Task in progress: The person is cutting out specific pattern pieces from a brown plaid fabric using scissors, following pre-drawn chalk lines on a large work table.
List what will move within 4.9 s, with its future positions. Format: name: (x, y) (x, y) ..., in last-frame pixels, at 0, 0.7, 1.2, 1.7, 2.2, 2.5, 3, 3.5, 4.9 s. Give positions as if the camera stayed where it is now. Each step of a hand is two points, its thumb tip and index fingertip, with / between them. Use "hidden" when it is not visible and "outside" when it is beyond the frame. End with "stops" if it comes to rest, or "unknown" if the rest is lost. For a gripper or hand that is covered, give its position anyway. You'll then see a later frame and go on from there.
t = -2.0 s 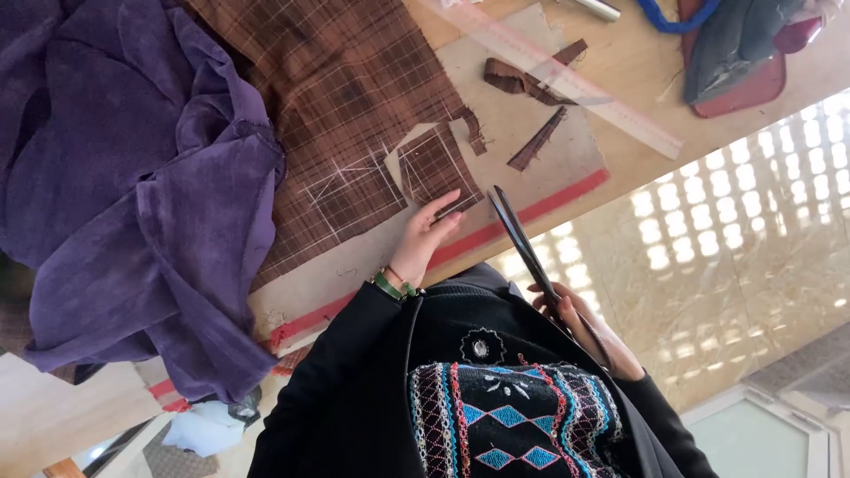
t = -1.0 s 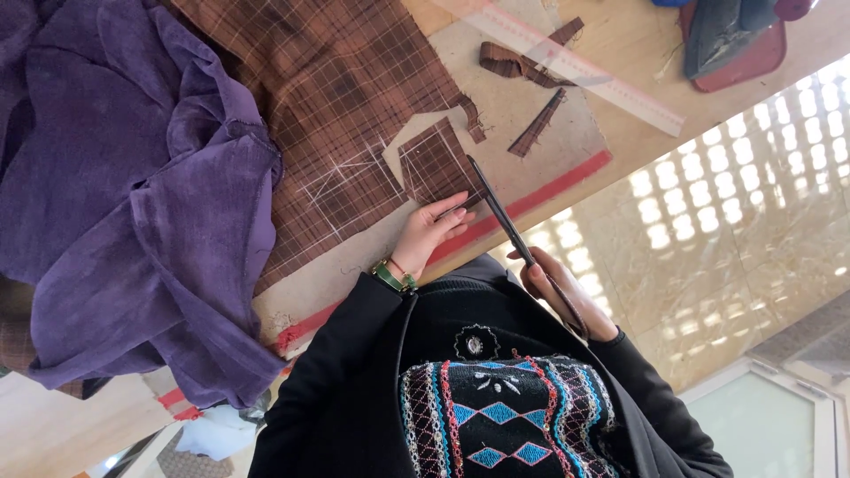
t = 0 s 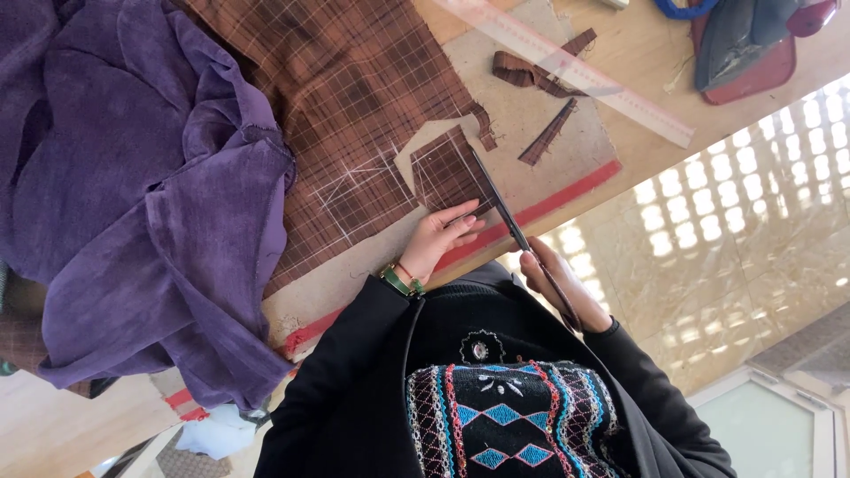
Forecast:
large black tailor's scissors: (519, 238) (512, 228) (512, 228) (507, 219) (515, 216) (567, 209) (602, 192) (551, 201) (468, 157)
small brown plaid pattern piece: (449, 171) (450, 173) (448, 173) (448, 173) (451, 174) (474, 156) outside stops
left hand: (473, 219)/(476, 201) (473, 220)/(476, 203) (473, 221)/(476, 202) (473, 222)/(476, 203) (474, 219)/(477, 201) (513, 189)/(518, 165) (575, 107)/(572, 74) (429, 220)/(410, 199) (424, 216)/(408, 191)
right hand: (522, 251)/(509, 254) (518, 244)/(505, 248) (517, 245)/(509, 258) (502, 231)/(505, 245) (522, 229)/(513, 245) (580, 227)/(552, 238) (618, 220)/(590, 225) (577, 208)/(560, 228) (489, 158)/(476, 177)

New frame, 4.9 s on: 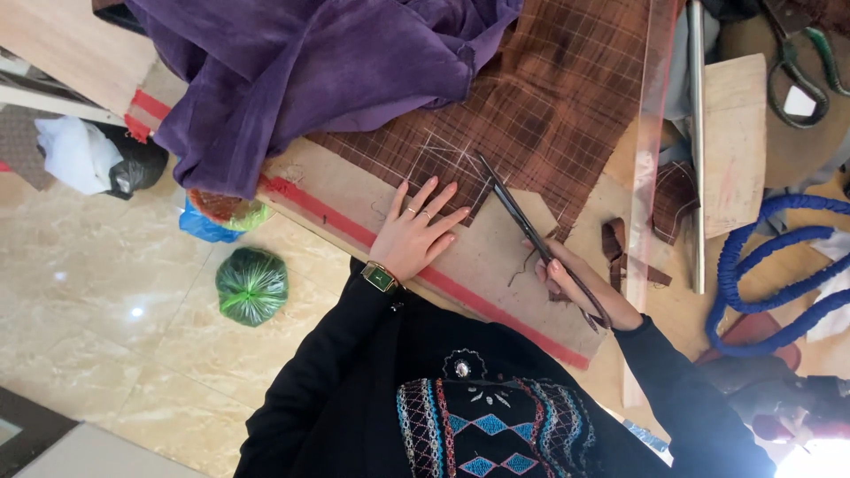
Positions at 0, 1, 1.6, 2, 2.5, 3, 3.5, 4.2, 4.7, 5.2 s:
large black tailor's scissors: (538, 242) (538, 239) (531, 235) (531, 236) (540, 251) (559, 197) (556, 158) (558, 158) (548, 157) (545, 157)
left hand: (457, 233)/(472, 208) (458, 234)/(472, 208) (459, 234)/(472, 208) (458, 234)/(473, 209) (460, 234)/(474, 208) (477, 228)/(472, 204) stops
right hand: (552, 259)/(522, 257) (547, 248)/(524, 248) (541, 247)/(518, 252) (544, 248)/(521, 255) (558, 259)/(525, 263) (575, 208)/(572, 227) (577, 178)/(542, 170) (575, 174)/(545, 175) (560, 176)/(544, 179) (548, 172)/(542, 181)

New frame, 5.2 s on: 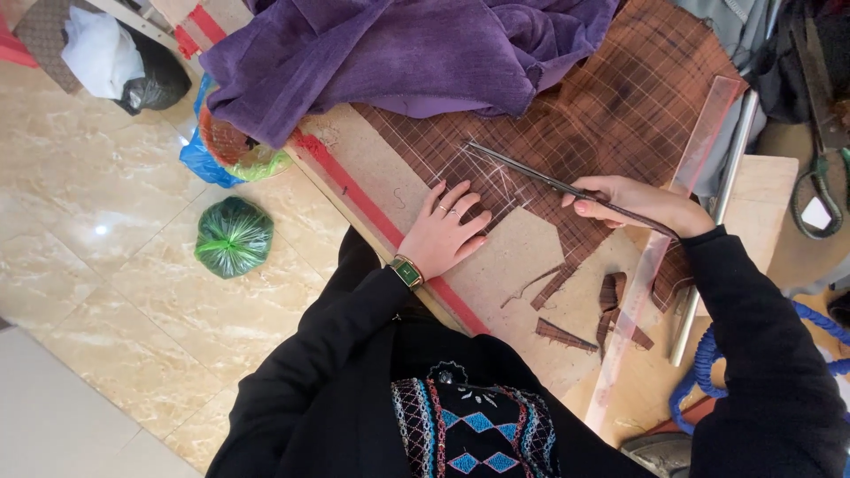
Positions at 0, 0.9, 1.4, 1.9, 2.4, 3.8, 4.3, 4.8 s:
large black tailor's scissors: (571, 190) (410, 293) (361, 245) (362, 213) (365, 203) (376, 207) (384, 237) (429, 295)
small brown plaid pattern piece: hidden hidden (470, 179) (470, 179) (470, 179) (470, 179) (470, 179) (479, 195)
left hand: (486, 235)/(487, 217) (403, 170)/(408, 165) (404, 165)/(414, 160) (401, 163)/(413, 155) (400, 161)/(413, 154) (400, 149)/(406, 150) (403, 153)/(411, 149) (463, 201)/(502, 177)
right hand: (570, 205)/(560, 212) (426, 334)/(409, 305) (340, 280)/(352, 246) (331, 221)/(345, 212) (337, 210)/(345, 206) (357, 214)/(346, 213) (366, 254)/(353, 236) (408, 320)/(395, 296)

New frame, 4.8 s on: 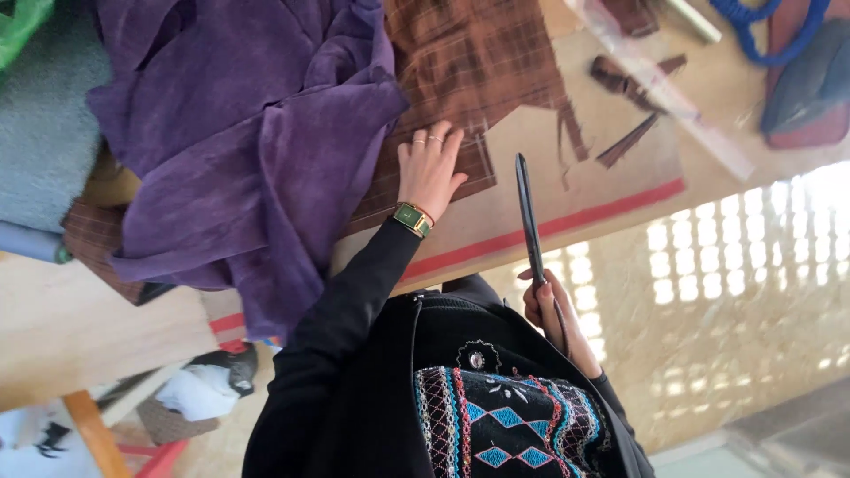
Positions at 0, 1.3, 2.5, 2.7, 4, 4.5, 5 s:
large black tailor's scissors: (534, 252) (603, 204) (597, 249) (592, 255) (565, 247) (566, 237) (557, 229)
small brown plaid pattern piece: (465, 162) (495, 146) (500, 178) stops
left hand: (462, 177)/(460, 133) (479, 142)/(465, 132) (507, 212)/(509, 202) (526, 220)/(527, 201) (522, 221)/(525, 206) stops
right hand: (548, 283)/(518, 280) (626, 229)/(596, 232) (628, 275)/(583, 271) (619, 282)/(578, 274) (578, 271)/(554, 262) (582, 262)/(557, 257) (568, 254)/(554, 253)

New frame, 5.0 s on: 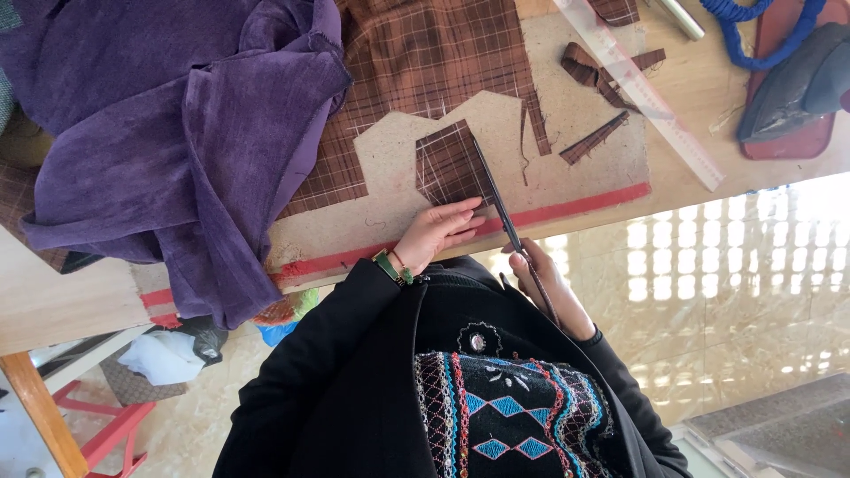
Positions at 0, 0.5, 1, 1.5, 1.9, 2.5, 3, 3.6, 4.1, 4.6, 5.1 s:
large black tailor's scissors: (507, 224) (504, 217) (502, 216) (533, 244) (519, 257) (516, 251) (516, 247) (514, 243) (515, 250) (515, 248) (513, 242)
right hand: (513, 251)/(503, 249) (504, 240)/(498, 241) (504, 237)/(497, 250) (549, 270)/(520, 269) (536, 287)/(509, 283) (525, 281)/(509, 279) (532, 276)/(510, 275) (526, 268)/(504, 276) (517, 281)/(510, 269) (514, 278)/(516, 267) (524, 269)/(506, 268)

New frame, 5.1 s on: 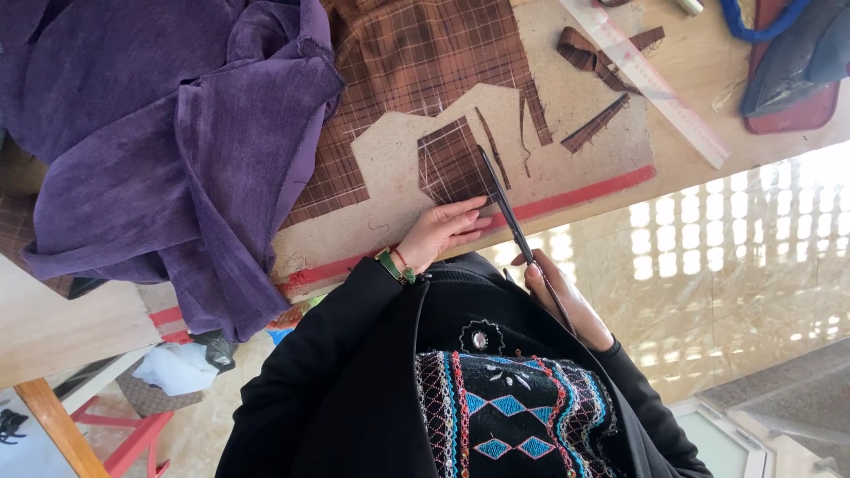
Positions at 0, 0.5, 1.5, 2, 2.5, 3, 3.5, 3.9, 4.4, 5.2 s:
large black tailor's scissors: (519, 238) (512, 226) (502, 209) (578, 226) (554, 229) (610, 216) (647, 184) (634, 177) (556, 202) (658, 49)
small brown plaid pattern piece: outside outside outside outside outside outside outside (609, 22) (427, 114) (425, 127)
small brown plaid pattern piece: (453, 163) (452, 164) (452, 164) (457, 165) (463, 175) (584, 88) (573, 57) stops
purple fabric: (175, 137) (175, 137) (175, 137) (175, 137) (175, 137) (175, 137) (175, 137) (175, 137) (175, 137) (199, 137)
left hand: (475, 215)/(485, 197) (476, 216)/(485, 198) (475, 216)/(485, 197) (473, 227)/(484, 224) (450, 166)/(441, 148) (604, 62)/(599, 49) outside (621, 15)/outside (395, 90)/(404, 80) (237, 216)/(199, 188)
right hand: (533, 264)/(514, 264) (525, 256)/(508, 261) (510, 234)/(499, 246) (583, 242)/(557, 243) (557, 265)/(534, 259) (615, 249)/(581, 247) (656, 219)/(615, 216) (645, 212)/(605, 206) (569, 244)/(550, 230) (643, 105)/(666, 62)

